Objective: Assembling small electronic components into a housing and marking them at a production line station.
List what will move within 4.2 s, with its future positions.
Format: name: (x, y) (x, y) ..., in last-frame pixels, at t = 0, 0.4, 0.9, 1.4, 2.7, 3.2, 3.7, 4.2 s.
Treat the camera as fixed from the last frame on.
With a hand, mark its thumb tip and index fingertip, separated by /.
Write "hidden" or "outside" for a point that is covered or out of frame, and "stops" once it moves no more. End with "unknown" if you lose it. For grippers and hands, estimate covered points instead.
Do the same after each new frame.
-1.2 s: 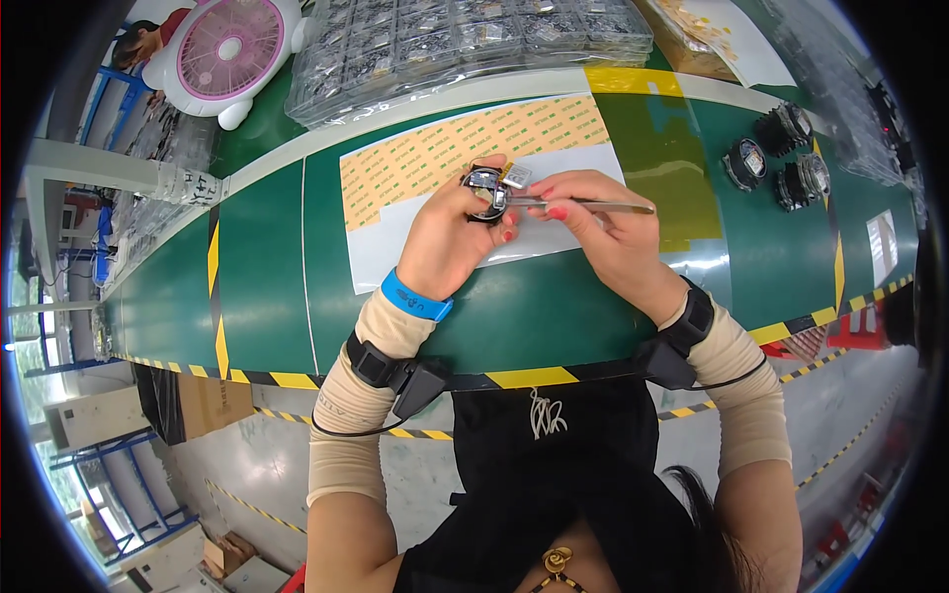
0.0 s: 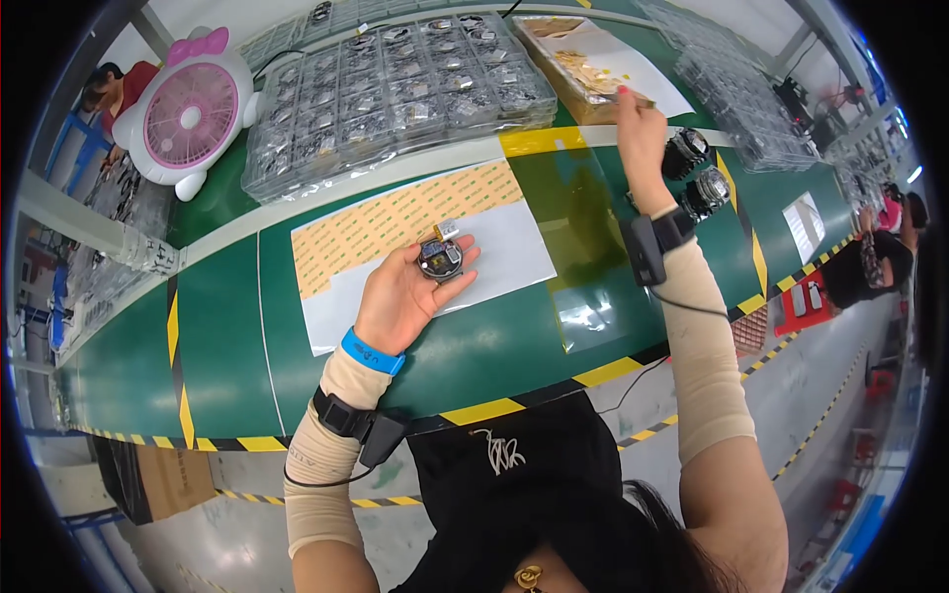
round black watch housing with battery: (440, 259) (454, 261) (436, 259) (421, 259) (465, 270) (443, 255) (644, 182) (638, 185)
metal tweezers with yellow end: (629, 99) (581, 151) (484, 260) (483, 277) hidden (462, 297) (465, 260) (468, 226)
left hand: (419, 242)/(452, 227) (428, 251)/(454, 235) (431, 255)/(439, 238) (420, 252)/(413, 238) (435, 259)/(470, 244) (414, 241)/(441, 221) (425, 243)/(453, 228) (355, 308)/(344, 279)
right hand: (612, 102)/(612, 99) (478, 216)/(455, 198) (478, 256)/(461, 239) (454, 265)/(442, 250) (470, 278)/(469, 263) (454, 279)/(453, 247) (640, 188)/(649, 176) (464, 216)/(453, 224)

